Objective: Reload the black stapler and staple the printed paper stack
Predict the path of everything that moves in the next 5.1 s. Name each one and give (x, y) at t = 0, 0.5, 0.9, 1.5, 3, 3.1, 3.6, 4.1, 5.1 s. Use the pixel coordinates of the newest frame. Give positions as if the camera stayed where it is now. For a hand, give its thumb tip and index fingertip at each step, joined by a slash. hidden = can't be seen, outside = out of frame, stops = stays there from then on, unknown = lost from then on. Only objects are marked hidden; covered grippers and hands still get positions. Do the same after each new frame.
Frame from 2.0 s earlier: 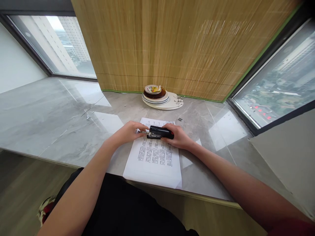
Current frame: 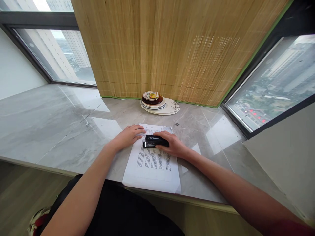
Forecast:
black stapler: (156, 142) (167, 138) (198, 151) (194, 152) (186, 152) (186, 151) (185, 152) (191, 139) (182, 149)
printed paper stack: (154, 157) (154, 157) (154, 157) (154, 157) (154, 157) (154, 157) (154, 157) (154, 157) (184, 162)
left hand: (142, 136)/(146, 134) (141, 137)/(147, 133) (168, 162)/(172, 146) (166, 158)/(170, 153) (165, 166)/(180, 163) (165, 166)/(180, 164) (165, 166)/(179, 162) (161, 147)/(167, 140) (126, 123)/(127, 126)
right hand: (157, 146)/(153, 136) (167, 141)/(164, 133) (198, 152)/(193, 144) (197, 153)/(190, 144) (188, 155)/(178, 147) (188, 155)/(177, 147) (188, 155)/(176, 147) (190, 139)/(191, 134) (169, 133)/(171, 125)

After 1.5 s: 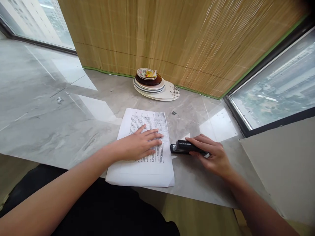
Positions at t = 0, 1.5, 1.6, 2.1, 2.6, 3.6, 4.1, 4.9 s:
black stapler: (189, 147) (180, 147) (179, 146) (178, 147) (188, 132) (175, 141) (110, 121) (163, 135)
printed paper stack: (143, 146) (143, 146) (143, 146) (143, 146) (143, 146) (174, 154) (106, 134) (161, 148)
left hand: (155, 151)/(161, 145) (153, 160)/(170, 159) (153, 160)/(170, 159) (152, 160)/(169, 158) (150, 139)/(159, 131) (110, 104)/(112, 109) (65, 107)/(69, 112) (69, 107)/(72, 112)
right hand: (191, 149)/(186, 139) (181, 150)/(171, 141) (181, 150)/(170, 141) (181, 149)/(169, 141) (187, 133)/(189, 127) (162, 122)/(166, 113) (101, 107)/(108, 98) (155, 119)/(157, 111)

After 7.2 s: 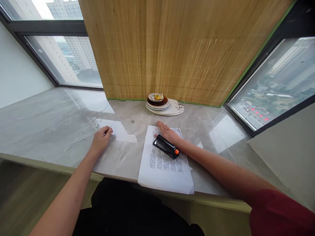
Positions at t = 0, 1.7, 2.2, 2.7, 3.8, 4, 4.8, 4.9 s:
black stapler: (166, 146) (168, 134) (167, 135) (167, 131) (167, 133) stops
white cable: hidden hidden hidden hidden (151, 221) (152, 185) (145, 226) (145, 226)
left hand: (111, 130)/(111, 134) (158, 127)/(160, 127) (159, 133)/(157, 133) (159, 130)/(157, 129) (158, 130)/(159, 129) (158, 129)/(159, 129) (157, 132)/(159, 131) (156, 132)/(159, 131)
right hand: (154, 134)/(156, 123) (172, 137)/(171, 132) (172, 136)/(172, 130) (180, 132)/(182, 138) (145, 218)/outside (141, 198)/(139, 209) (178, 136)/(176, 130) (173, 138)/(171, 127)

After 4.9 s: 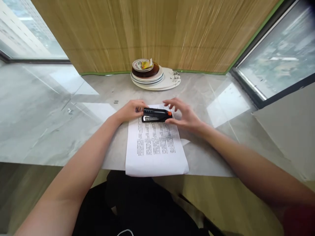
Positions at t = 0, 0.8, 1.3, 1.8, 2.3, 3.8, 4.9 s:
black stapler: (157, 115) (158, 115) (156, 115) (158, 116) (163, 107) (156, 121) (156, 122)
left hand: (145, 112)/(149, 111) (146, 111)/(150, 110) (145, 110)/(148, 110) (144, 108)/(148, 108) (140, 97)/(146, 102) (155, 115)/(157, 101) (118, 99)/(120, 97)
right hand: (165, 119)/(162, 105) (166, 116)/(169, 113) (166, 116)/(171, 117) (161, 120)/(158, 112) (170, 114)/(161, 113) (159, 126)/(149, 108) (177, 99)/(173, 95)

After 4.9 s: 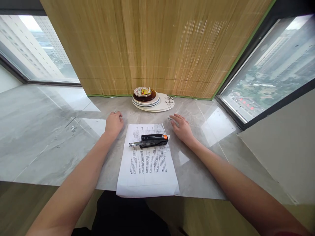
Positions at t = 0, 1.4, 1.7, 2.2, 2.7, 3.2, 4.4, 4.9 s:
black stapler: (154, 140) (162, 129) (161, 129) (164, 128) (162, 131) (182, 132) (169, 141) (168, 142)
printed paper stack: (147, 159) (147, 159) (147, 159) (147, 159) (147, 159) (144, 154) (141, 154) (141, 154)
left hand: (120, 118)/(122, 116) (147, 131)/(147, 129) (148, 132)/(148, 131) (144, 132)/(144, 132) (151, 129)/(149, 125) (150, 140)/(156, 129) (154, 152)/(162, 138) (154, 152)/(162, 138)
right hand: (172, 121)/(168, 117) (163, 132)/(160, 126) (162, 133)/(160, 126) (164, 131)/(163, 125) (163, 133)/(162, 127) (183, 134)/(178, 128) (166, 145)/(157, 137) (165, 146)/(156, 138)

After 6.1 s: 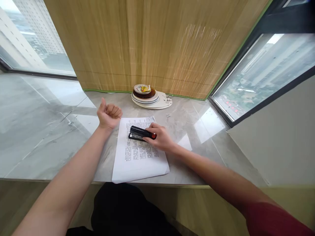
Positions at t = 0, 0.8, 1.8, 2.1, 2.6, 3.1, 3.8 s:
black stapler: (142, 134) (162, 139) (156, 139) (156, 139) (155, 123) (155, 126) (155, 127)
printed paper stack: (140, 149) (160, 153) (152, 152) stops
left hand: (103, 96)/(106, 113) (106, 97)/(106, 113) (135, 114)/(122, 121) (142, 122)/(139, 124) (143, 130)/(143, 129) stops
right hand: (145, 137)/(144, 134) (151, 124)/(154, 114) (149, 124)/(149, 115) (157, 129)/(158, 131) (158, 128)/(157, 124) (160, 123)/(160, 122) (167, 119)/(170, 127)

